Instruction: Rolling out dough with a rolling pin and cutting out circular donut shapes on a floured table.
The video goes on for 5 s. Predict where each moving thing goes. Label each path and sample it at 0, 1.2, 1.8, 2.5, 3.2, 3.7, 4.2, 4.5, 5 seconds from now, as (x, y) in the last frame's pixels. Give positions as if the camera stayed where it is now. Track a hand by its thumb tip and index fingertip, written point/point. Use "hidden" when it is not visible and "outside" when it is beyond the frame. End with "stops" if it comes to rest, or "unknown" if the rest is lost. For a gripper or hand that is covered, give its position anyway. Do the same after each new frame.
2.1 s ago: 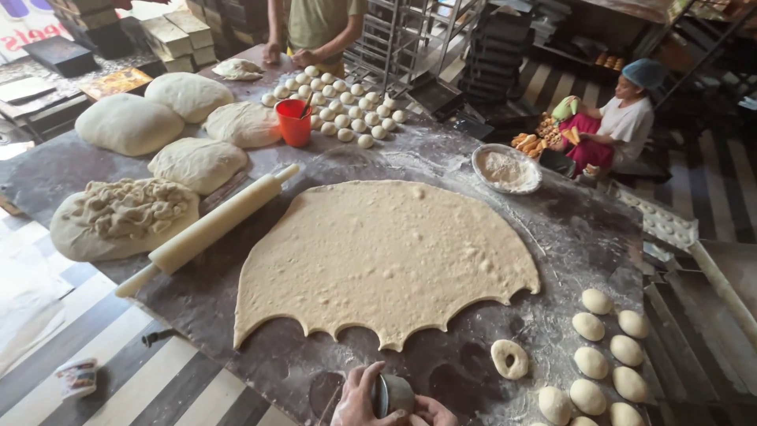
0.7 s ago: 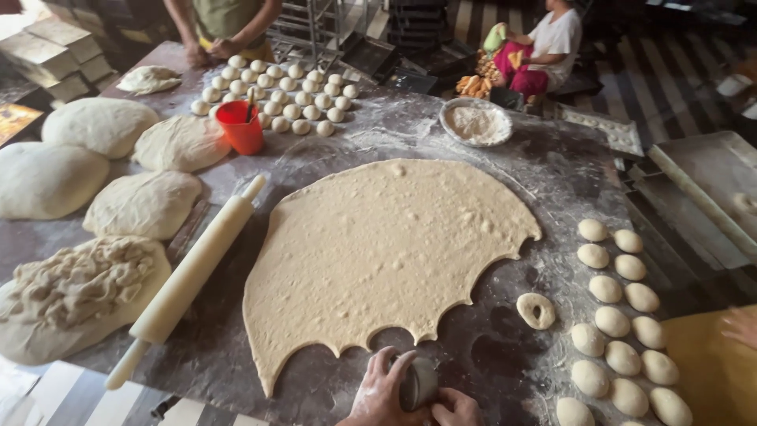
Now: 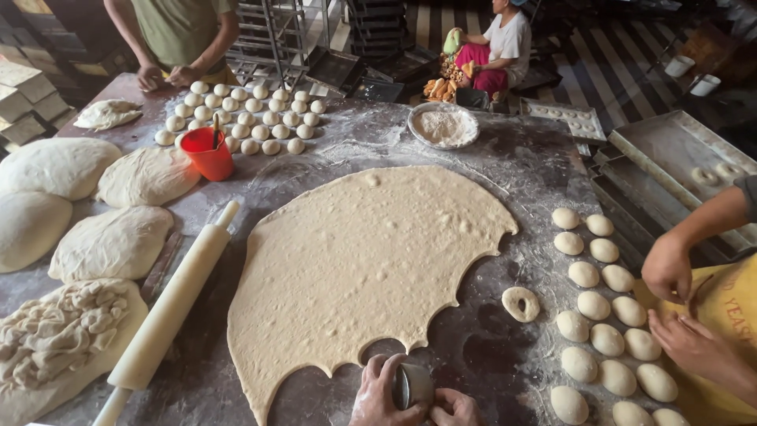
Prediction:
metal donut cutter: (414, 387) (432, 321) (496, 197) (495, 204) (475, 223) (459, 228) (458, 233) (438, 241) (435, 272)
dough scraps: hidden hidden hidden hidden hidden (475, 264) (465, 270) (466, 281) (441, 300)
left hand: (422, 408)/(403, 355) (433, 316)/(426, 294) (498, 208)/(499, 182) (506, 212)/(492, 192) (486, 238)/(475, 214) (469, 232)/(459, 219) (466, 246)/(457, 215) (447, 244)/(439, 231) (446, 280)/(432, 259)
right hand: (434, 406)/(427, 399) (486, 366)/(485, 364) (493, 242)/(504, 231) (496, 251)/(501, 244) (482, 248)/(486, 248) (476, 268)/(479, 255) (470, 278)/(472, 275) (462, 298)/(467, 279) (442, 300)/(450, 301)

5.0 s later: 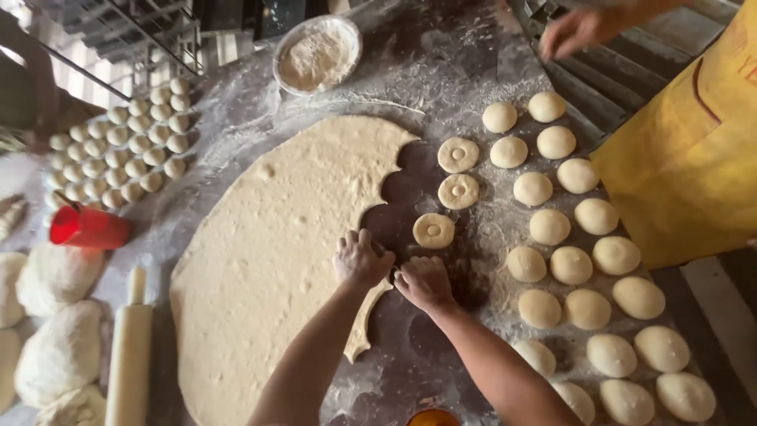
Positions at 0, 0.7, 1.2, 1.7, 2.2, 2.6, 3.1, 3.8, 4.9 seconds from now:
metal donut cutter: (376, 251) (363, 305) (335, 317) (327, 333) (310, 352) (258, 362) (277, 374) outside (194, 412)
dough scraps: (397, 276) (398, 328) (371, 340) (369, 359) (338, 368) (327, 391) (302, 409) (264, 414) outside
left hand: (390, 256)/(368, 237) (384, 307)/(368, 277) (358, 326)/(352, 304) (345, 316)/(336, 289) (331, 368)/(331, 331) (286, 352)/(283, 329) (300, 375)/(292, 341) outside/(258, 395) (231, 412)/(229, 378)
right hand: (399, 274)/(407, 273) (406, 318)/(409, 315) (380, 354)/(379, 335) (365, 363)/(373, 351) (336, 366)/(339, 356) (330, 402)/(331, 400) (315, 414)/(316, 411) outside/(263, 411) outside

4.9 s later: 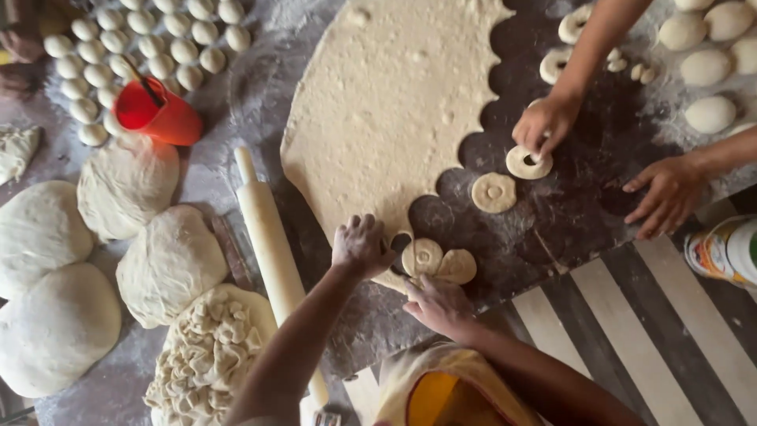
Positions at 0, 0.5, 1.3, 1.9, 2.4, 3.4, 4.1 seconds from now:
metal donut cutter: (383, 246) (382, 255) (349, 277) (324, 295) stops
dough scraps: (402, 284) (419, 296) (464, 305) (424, 297) (210, 364) hidden hidden
dough ring: (455, 266) (455, 266) (455, 266) (455, 266) (455, 266) (462, 262) (554, 199)
dough ring: (422, 257) (422, 257) (422, 257) (422, 257) (422, 257) (422, 257) (406, 239)
left hand: (400, 254)/(378, 230) (387, 226)/(365, 214) (361, 298)/(337, 268) (407, 289)/(421, 272) (223, 360)/(205, 347) unknown
right hand: (408, 302)/(405, 277) (434, 317)/(434, 306) (486, 304)/(483, 296) (433, 271)/(417, 258) (433, 199)/(429, 186) (481, 248)/(477, 239) (573, 193)/(565, 178)

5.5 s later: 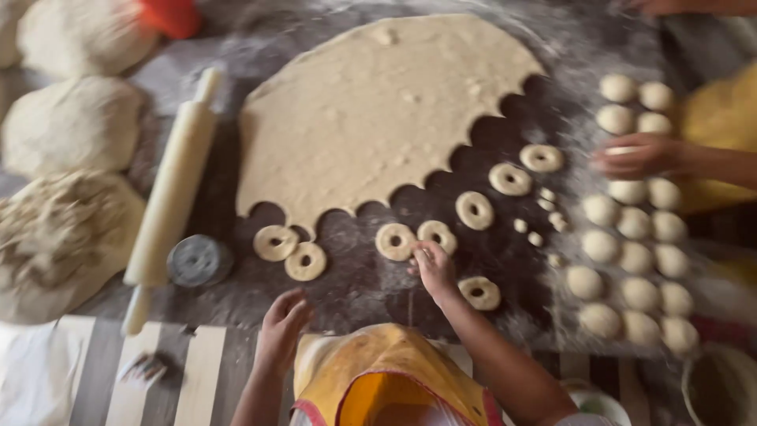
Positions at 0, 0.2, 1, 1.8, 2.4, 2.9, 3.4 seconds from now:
dough ring: (305, 262) (305, 262) (305, 262) (305, 262) (305, 262) (322, 269) hidden
small dough centre pieces: hidden (364, 288) (352, 289) (350, 287) (349, 286) hidden hidden
left hand: (306, 304)/(306, 293) (367, 284)/(364, 258) (357, 274)/(361, 276) (388, 263)/(398, 271) (340, 262)/(358, 265) (186, 276)/(188, 268) (55, 258)/(11, 254)
right hand: (413, 249)/(408, 248) (412, 250)/(400, 258) (518, 247)/(574, 239) (509, 227)/(506, 232) (352, 294)/(355, 268) (284, 275)/(279, 264) unknown

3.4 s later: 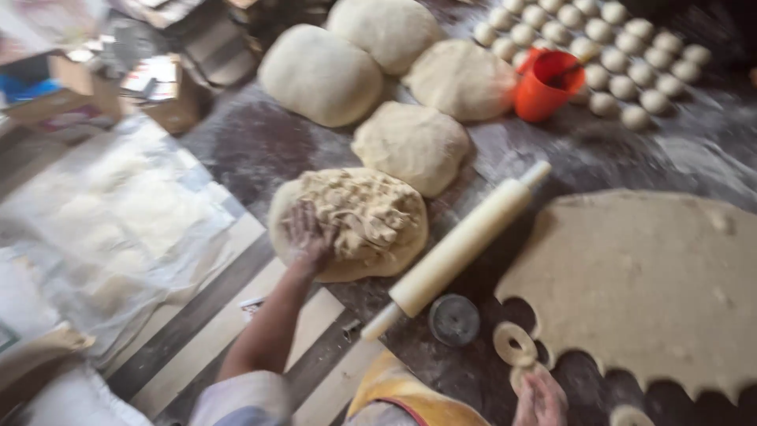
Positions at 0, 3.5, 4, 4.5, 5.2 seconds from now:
metal donut cutter: (454, 319) hidden hidden (436, 317) outside
dough ring: (515, 343) (525, 403) (531, 414) outside outside

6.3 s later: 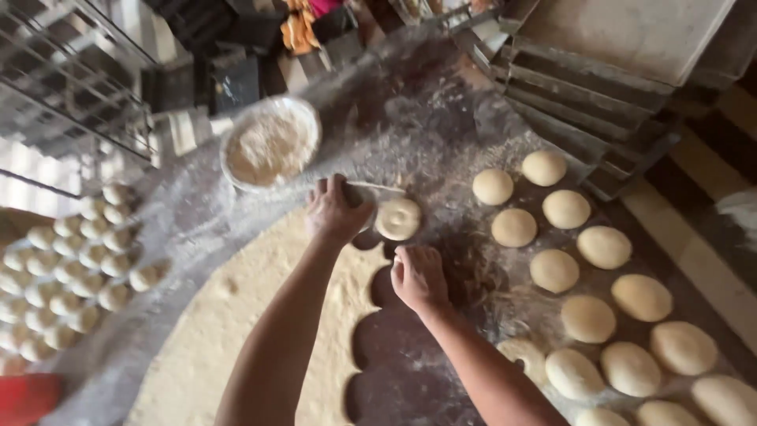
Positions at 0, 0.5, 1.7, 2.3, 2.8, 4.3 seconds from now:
metal donut cutter: (352, 195) (365, 245) (327, 311) (322, 321) (355, 297) (335, 405)
dough ring: hidden hidden (367, 308) (366, 301) (383, 303) (386, 313)
left hand: (376, 204)/(349, 183) (379, 253)/(366, 220) (336, 315)/(314, 286) (300, 306)/(304, 282) (341, 277)/(337, 259) (343, 406)/(328, 380)
right hand: (402, 258)/(401, 249) (390, 245)/(393, 236) (379, 361)/(378, 350) (390, 340)/(393, 343) (386, 345)/(387, 343) (373, 407)/(381, 403)

